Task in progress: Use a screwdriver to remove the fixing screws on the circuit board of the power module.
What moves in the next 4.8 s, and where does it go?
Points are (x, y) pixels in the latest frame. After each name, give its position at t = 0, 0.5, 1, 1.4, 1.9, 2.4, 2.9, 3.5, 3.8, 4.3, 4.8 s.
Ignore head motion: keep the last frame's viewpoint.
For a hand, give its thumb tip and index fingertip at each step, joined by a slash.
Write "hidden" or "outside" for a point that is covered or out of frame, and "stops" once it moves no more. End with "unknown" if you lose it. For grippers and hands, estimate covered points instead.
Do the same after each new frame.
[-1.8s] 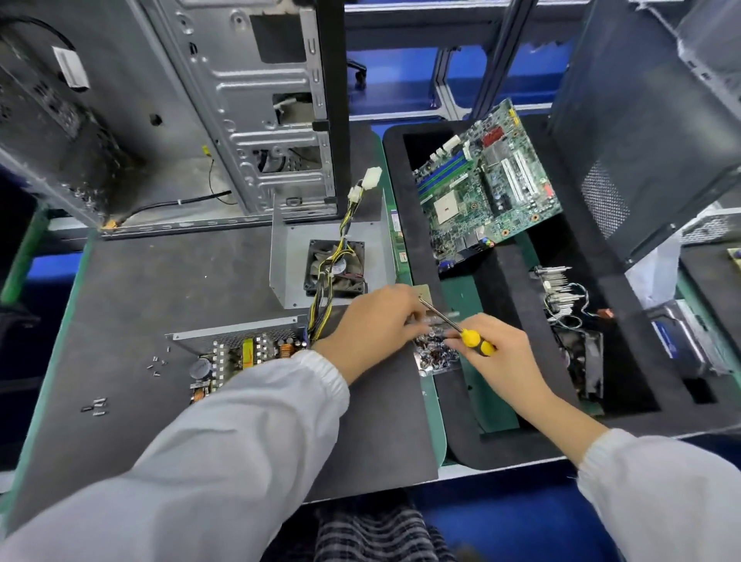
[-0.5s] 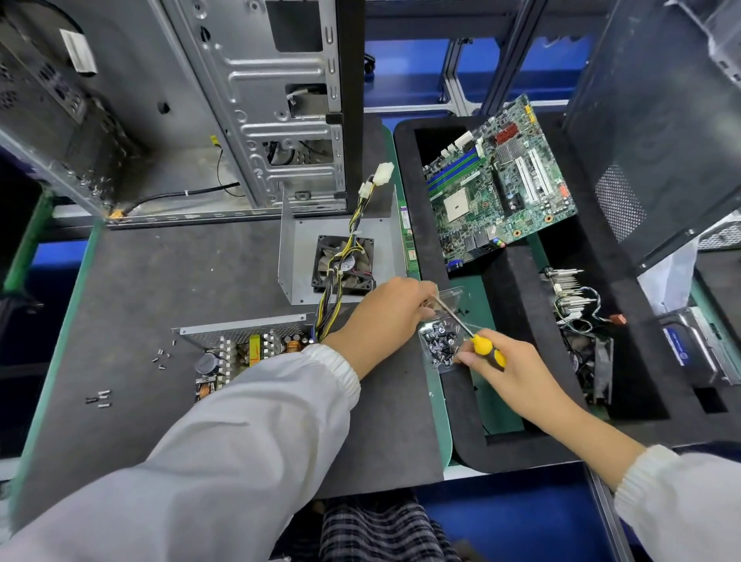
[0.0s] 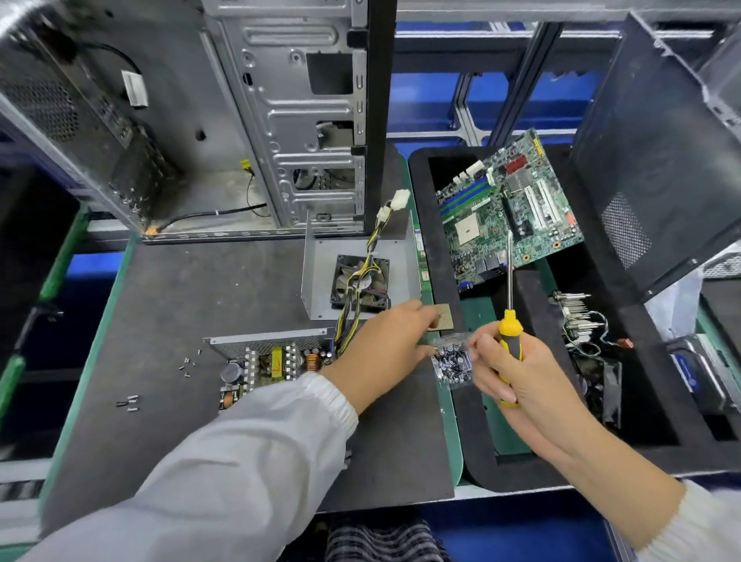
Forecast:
yellow-handled screwdriver: (511, 321) (438, 295) (369, 301) (370, 299) (366, 298) (369, 303) (369, 331) (385, 341) (414, 348) (415, 350) (363, 414)
power supply module with circuit board: (273, 367) (273, 367) (273, 367) (273, 367) (273, 367) (273, 367) (273, 367) (273, 367) (264, 378) (266, 391) (265, 401)
clear plastic screw box: (453, 363) (444, 361) (435, 358) stops
small silver screw: hidden hidden hidden (280, 294) (278, 293) (282, 301) (287, 334) (299, 335) (333, 335) (338, 333) (291, 428)
left hand: (436, 342)/(432, 323) (384, 324)/(395, 330) (304, 305)/(317, 308) (272, 299)/(283, 303) (270, 296)/(281, 302) (272, 299)/(283, 305) (280, 330)/(284, 340) (260, 329)/(280, 337) (333, 446)/(357, 431) (318, 436)/(352, 400) (260, 432)/(270, 449)
right hand: (481, 336)/(472, 353) (390, 319)/(399, 331) (350, 326)/(347, 297) (368, 307)/(356, 294) (365, 303)/(353, 293) (367, 309)/(355, 298) (366, 337)/(360, 329) (385, 351)/(377, 340) (412, 356)/(405, 345) (413, 357)/(403, 347) (355, 420)/(357, 418)

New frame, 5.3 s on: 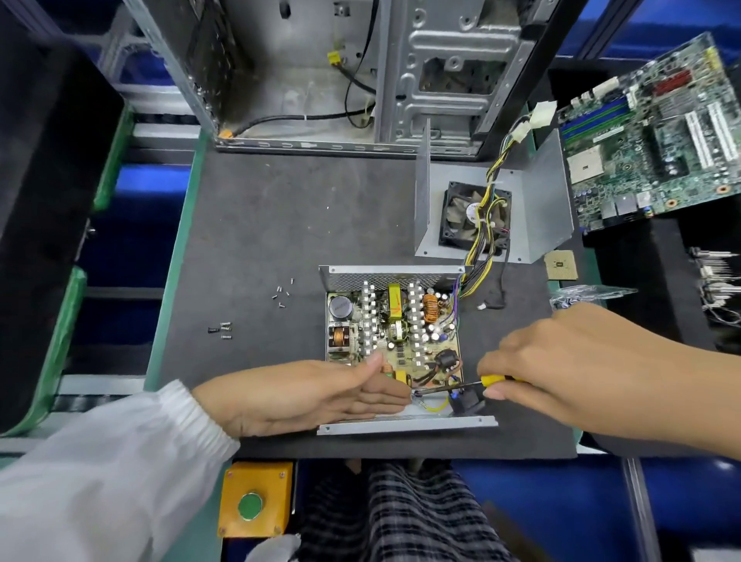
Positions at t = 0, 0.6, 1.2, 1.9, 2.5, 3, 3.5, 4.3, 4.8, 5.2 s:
yellow-handled screwdriver: (491, 381) (486, 383) (485, 383) (484, 377) (488, 380) (479, 379) (478, 388) (477, 395) stops
left hand: (383, 359)/(410, 393) (387, 358)/(412, 393) (385, 367)/(411, 395) (389, 369)/(418, 396) (386, 366)/(415, 399) (385, 370)/(413, 402) (406, 394)/(433, 396) (431, 437)/(428, 404) stops
right hand: (475, 391)/(477, 373) (470, 393)/(472, 377) (466, 391)/(467, 374) (462, 385)/(469, 366) (466, 389)/(466, 367) (457, 389)/(460, 368) (459, 400)/(474, 380) (483, 390)/(482, 388) (493, 409)/(500, 404) (466, 397)/(478, 392)

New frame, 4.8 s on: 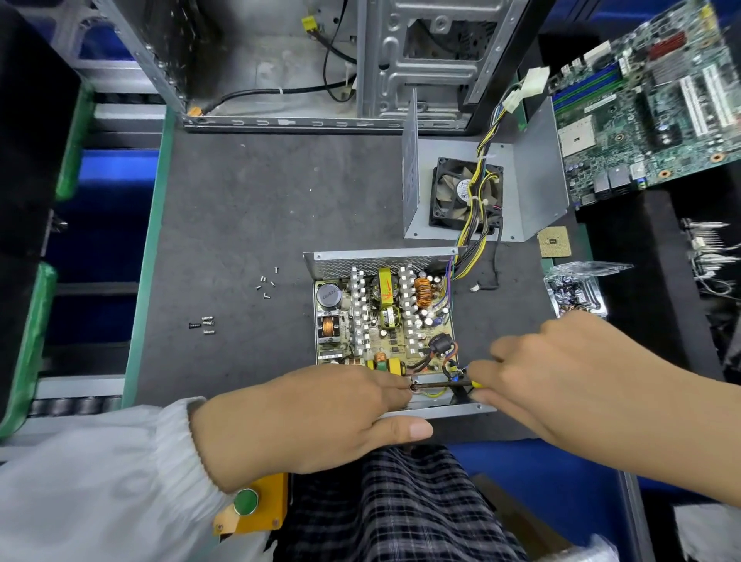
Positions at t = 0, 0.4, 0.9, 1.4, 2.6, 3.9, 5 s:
yellow-handled screwdriver: (475, 384) (475, 384) (480, 381) (474, 382) (469, 380) (460, 381) (451, 373)
left hand: (428, 429)/(425, 389) (427, 426)/(423, 389) (423, 426)/(424, 388) (419, 426)/(422, 385) (413, 346)/(423, 385) (391, 317)/(424, 376) (400, 332)/(423, 373)
right hand: (491, 394)/(498, 388) (463, 383)/(475, 377) (460, 394)/(474, 373) (487, 373)/(481, 370) (490, 371)/(488, 373) (472, 370)/(479, 380) (475, 349)/(476, 349)

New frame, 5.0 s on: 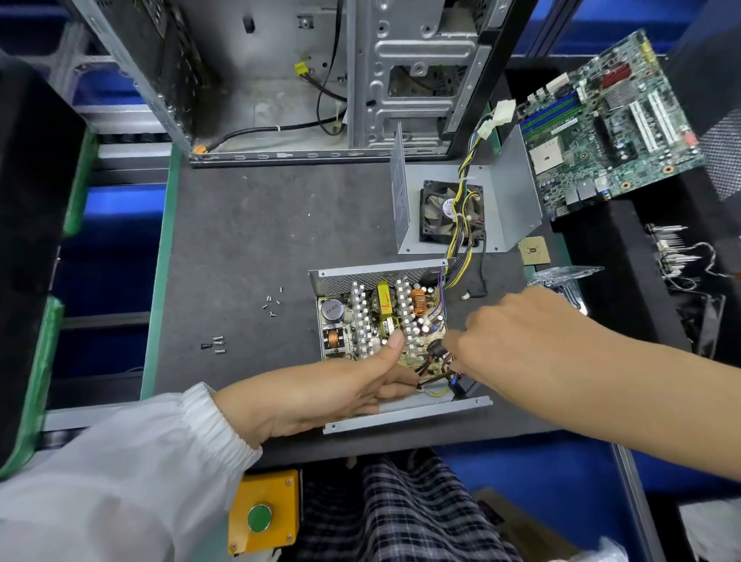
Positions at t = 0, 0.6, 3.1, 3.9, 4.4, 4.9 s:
yellow-handled screwdriver: (449, 373) (463, 370) (452, 374) (521, 365) stops
left hand: (401, 337)/(424, 377) (396, 336)/(424, 381) (427, 379)/(429, 361) (427, 372)/(421, 377) (427, 382)/(426, 385) (432, 391)/(422, 386)
right hand: (469, 349)/(470, 349) (456, 364)/(448, 332) (461, 354)/(462, 358) (508, 342)/(579, 349) (522, 361)/(596, 359) (519, 362)/(589, 354)

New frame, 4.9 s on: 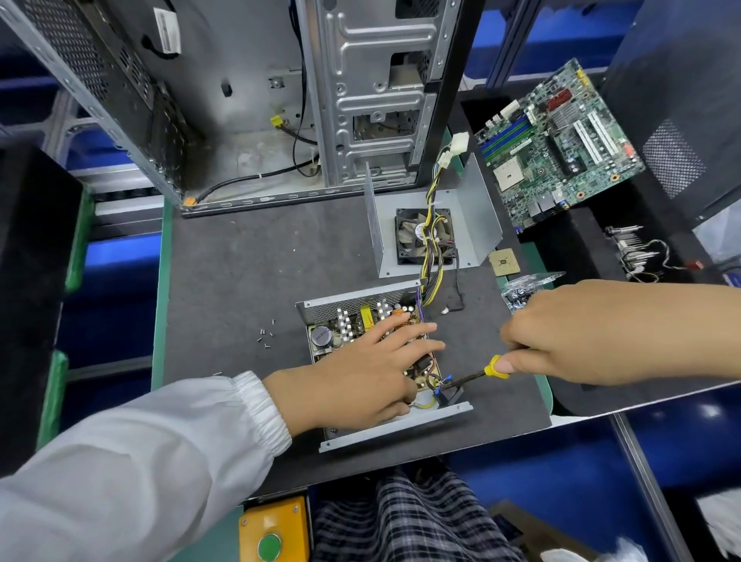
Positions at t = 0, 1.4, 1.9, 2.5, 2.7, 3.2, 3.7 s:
yellow-handled screwdriver: (494, 367) (443, 374) (433, 380) (412, 392) (415, 387) (445, 389) (420, 393)
left hand: (419, 403)/(411, 399) (383, 373)/(403, 347) (383, 373)/(404, 347) (381, 371)/(400, 347) (381, 371)/(402, 345) (386, 372)/(391, 361) (370, 379)/(384, 377)
right hand: (488, 366)/(546, 353) (430, 369)/(434, 347) (437, 355)/(424, 350) (412, 379)/(429, 378) (404, 371)/(437, 361) (442, 379)/(473, 388) (429, 365)/(440, 375)

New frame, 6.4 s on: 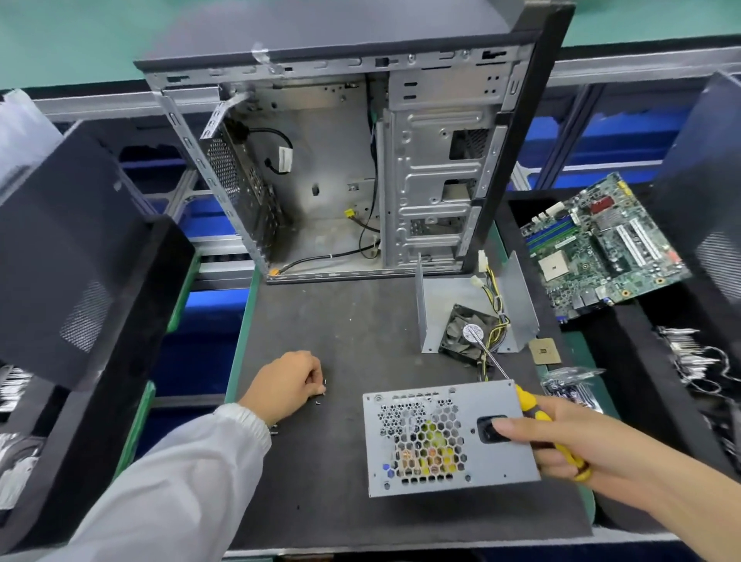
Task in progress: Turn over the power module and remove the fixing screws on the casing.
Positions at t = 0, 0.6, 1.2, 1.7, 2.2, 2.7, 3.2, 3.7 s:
yellow-handled screwdriver: hidden (522, 386) (531, 389) (547, 359) (489, 367) (483, 379) (573, 346) (558, 368)
small casing screw: hidden (439, 365) (482, 397) (482, 379) hidden hidden hidden hidden

